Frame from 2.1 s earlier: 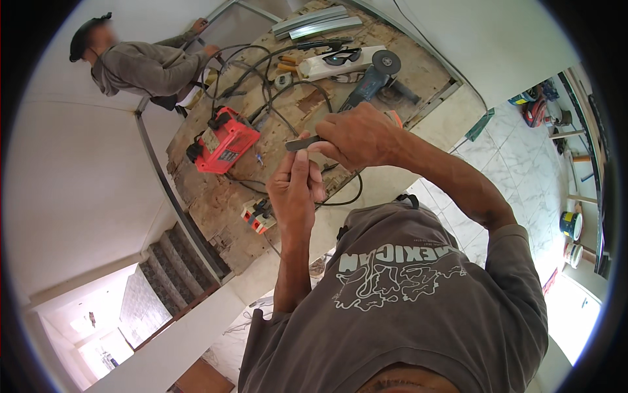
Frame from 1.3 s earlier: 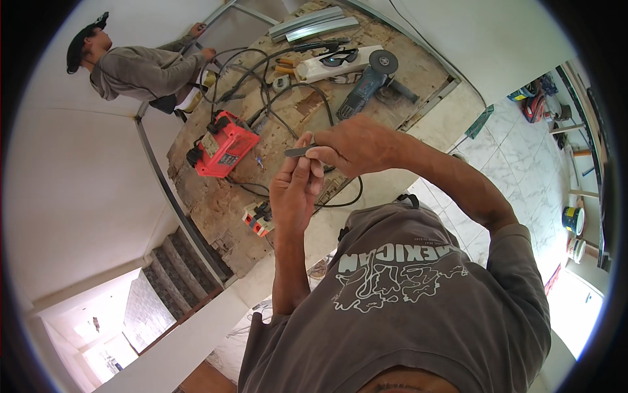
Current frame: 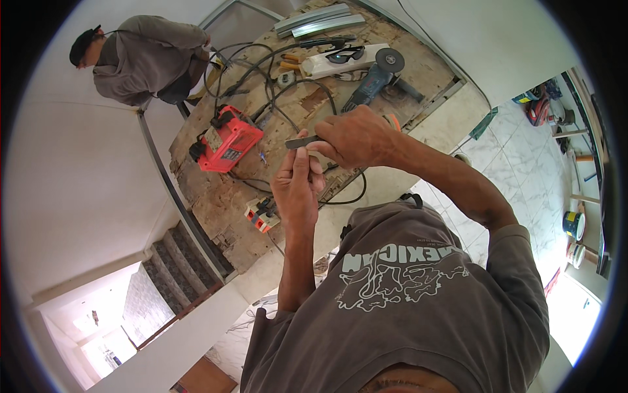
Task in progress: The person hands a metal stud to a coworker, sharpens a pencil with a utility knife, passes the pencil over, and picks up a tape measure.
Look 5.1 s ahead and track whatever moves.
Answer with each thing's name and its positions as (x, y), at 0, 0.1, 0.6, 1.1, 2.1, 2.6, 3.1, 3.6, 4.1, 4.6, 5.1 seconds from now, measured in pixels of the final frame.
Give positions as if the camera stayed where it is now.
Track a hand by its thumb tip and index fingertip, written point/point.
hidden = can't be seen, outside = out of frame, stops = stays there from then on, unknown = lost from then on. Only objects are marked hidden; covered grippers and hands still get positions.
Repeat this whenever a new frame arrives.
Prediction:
orange and black utility knife: (310, 140) (310, 139) (309, 146) (309, 148) (308, 141) (306, 138) (306, 140) (299, 139) (292, 130) (311, 127) (326, 140)
yellow pencil: (303, 134) (303, 134) hidden hidden hidden hidden hidden hidden hidden (243, 108) (207, 65)
left hand: (299, 151)/(306, 136) (299, 152)/(306, 137) (296, 152)/(306, 132) (296, 153)/(312, 134) (294, 150)/(305, 129) (291, 148)/(300, 129) (293, 153)/(298, 127) (281, 148)/(290, 131) (272, 140)/(283, 127) (241, 112)/(247, 98) (192, 70)/(196, 62)
right hand: (313, 149)/(329, 137) (313, 148)/(331, 136) (315, 150)/(335, 149) (317, 152)/(313, 141) (311, 149)/(327, 141) (307, 146)/(328, 137) (309, 147)/(330, 144) (302, 147)/(323, 143) (293, 135)/(315, 129) (310, 125)/(322, 132) (329, 155)/(333, 150)

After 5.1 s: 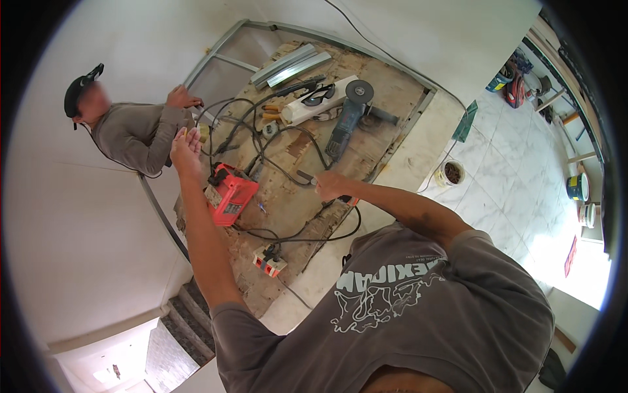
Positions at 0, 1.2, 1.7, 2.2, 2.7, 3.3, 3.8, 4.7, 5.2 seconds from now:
orange and black utility knife: (316, 182) (331, 174) (335, 201) (360, 227) (387, 236) (381, 208) (374, 201) (382, 198) (382, 198)
left hand: (182, 136)/(184, 127) (330, 178)/(329, 179) (336, 203)/(357, 203) (387, 300)/(391, 299) (476, 274)/(476, 269) (466, 297)/(465, 293) (449, 312)/(448, 306) (422, 313)/(421, 309) (442, 318)/(442, 315)
right hand: (321, 195)/(324, 190) (324, 157)/(324, 160) (334, 173)/(330, 191) (342, 215)/(356, 224) (382, 227)/(384, 233) (382, 204)/(382, 206) (380, 192)/(373, 192) (334, 130)/(329, 128) (263, 137)/(261, 133)

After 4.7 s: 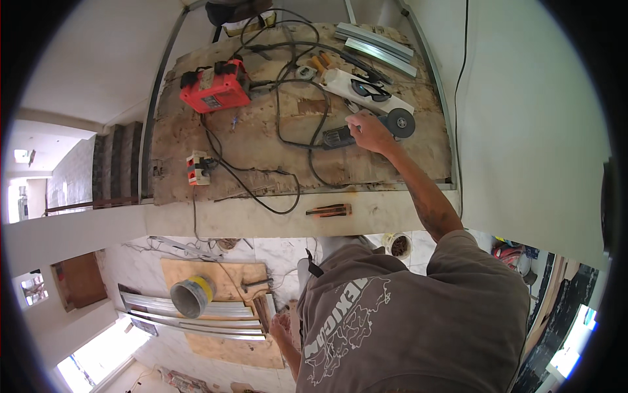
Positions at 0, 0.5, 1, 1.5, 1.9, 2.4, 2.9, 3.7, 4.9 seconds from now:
grey-green tape measure: (306, 73) (302, 69) (298, 66) (293, 63) (280, 338) (338, 386) (356, 388) outside (275, 377)
left hand: (274, 316)/(277, 313) (284, 335)/(287, 332) (329, 349)/(333, 346) (315, 343)/(317, 339) (299, 364)/(299, 349) (335, 388)/(332, 377) (353, 390)/(355, 383) outside (277, 374)/(273, 374)
right hand: (352, 127)/(350, 122) (298, 72)/(301, 67) (306, 67)/(313, 64) (296, 53)/(290, 53) (279, 330)/(266, 327) (338, 383)/(329, 383) (291, 357)/(288, 353) (296, 353)/(299, 348) (250, 323)/(247, 317)

